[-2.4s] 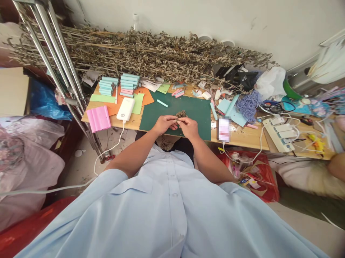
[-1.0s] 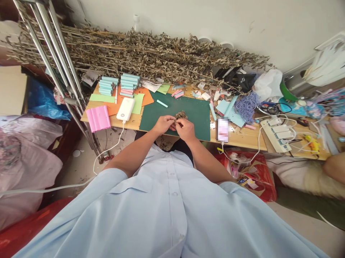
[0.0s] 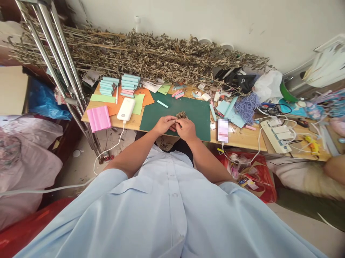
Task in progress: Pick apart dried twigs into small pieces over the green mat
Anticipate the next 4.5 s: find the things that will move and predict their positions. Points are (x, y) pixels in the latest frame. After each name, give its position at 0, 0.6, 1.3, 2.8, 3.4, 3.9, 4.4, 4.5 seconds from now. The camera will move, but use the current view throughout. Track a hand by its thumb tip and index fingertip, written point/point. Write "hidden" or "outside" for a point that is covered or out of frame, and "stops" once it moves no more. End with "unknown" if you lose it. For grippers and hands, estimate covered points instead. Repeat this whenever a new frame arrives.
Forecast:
right hand: (177, 124)/(173, 122) (181, 118)/(180, 117) (178, 122)/(174, 121) (178, 121)/(177, 121) (176, 123)/(173, 120) (177, 122)/(176, 121) stops

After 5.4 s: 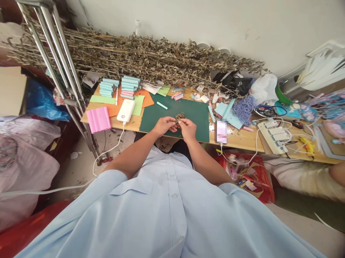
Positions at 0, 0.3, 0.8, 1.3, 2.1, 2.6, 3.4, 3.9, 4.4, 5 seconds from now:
left hand: (177, 123)/(176, 121) (176, 124)/(178, 120) (176, 124)/(177, 123) (177, 122)/(177, 121) (176, 124)/(177, 125) (175, 126)/(179, 121) (172, 123)/(182, 116) (170, 125)/(174, 123) (166, 126)/(170, 121) (167, 126)/(171, 122)
right hand: (179, 121)/(179, 120) (177, 124)/(174, 122) (177, 125)/(174, 126) (178, 122)/(177, 121) (177, 123)/(176, 124) (177, 125)/(174, 125) (185, 124)/(183, 120) (178, 130)/(177, 127) (175, 129)/(176, 126) (175, 126)/(173, 126)

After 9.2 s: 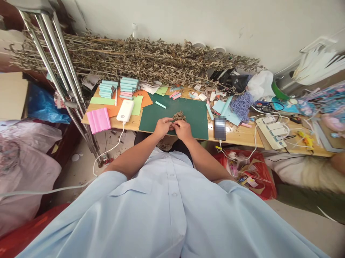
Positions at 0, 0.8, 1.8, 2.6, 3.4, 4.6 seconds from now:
right hand: (174, 124)/(172, 125) (174, 122)/(172, 121) (224, 126)/(225, 116) (173, 123)/(172, 121) (173, 121)/(172, 123) (175, 121)/(172, 122)

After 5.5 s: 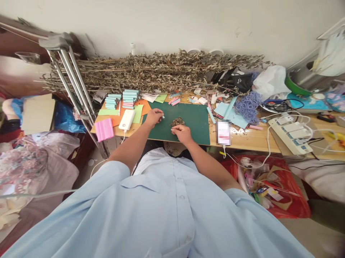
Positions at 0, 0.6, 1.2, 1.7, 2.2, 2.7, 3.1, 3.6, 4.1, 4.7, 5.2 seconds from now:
light blue paper tube: (161, 115) (164, 122) (165, 122) (165, 123) (160, 122) (162, 113) (166, 126) (167, 119) (158, 122) (162, 121) (168, 129)
small dried twig: (174, 129) (174, 127) (177, 127) (178, 125) (181, 124) (178, 125) (177, 127) (180, 125) (171, 124) (176, 124) (177, 126)
left hand: (164, 115)/(162, 114) (166, 125)/(166, 120) (167, 124)/(166, 123) (166, 123)/(162, 122) (163, 123)/(158, 125) (165, 115)/(162, 114) (169, 129)/(167, 127) (171, 121)/(168, 120) (161, 124)/(158, 123) (165, 121)/(166, 122) (172, 130)/(173, 128)
right hand: (172, 129)/(172, 129) (171, 127)/(173, 127) (174, 124)/(176, 129) (178, 122)/(178, 131) (182, 121)/(180, 129) (178, 124)/(178, 127) (175, 125)/(177, 126) (180, 121)/(180, 127) (170, 122)/(170, 125) (175, 122)/(177, 124) (177, 124)/(179, 128)

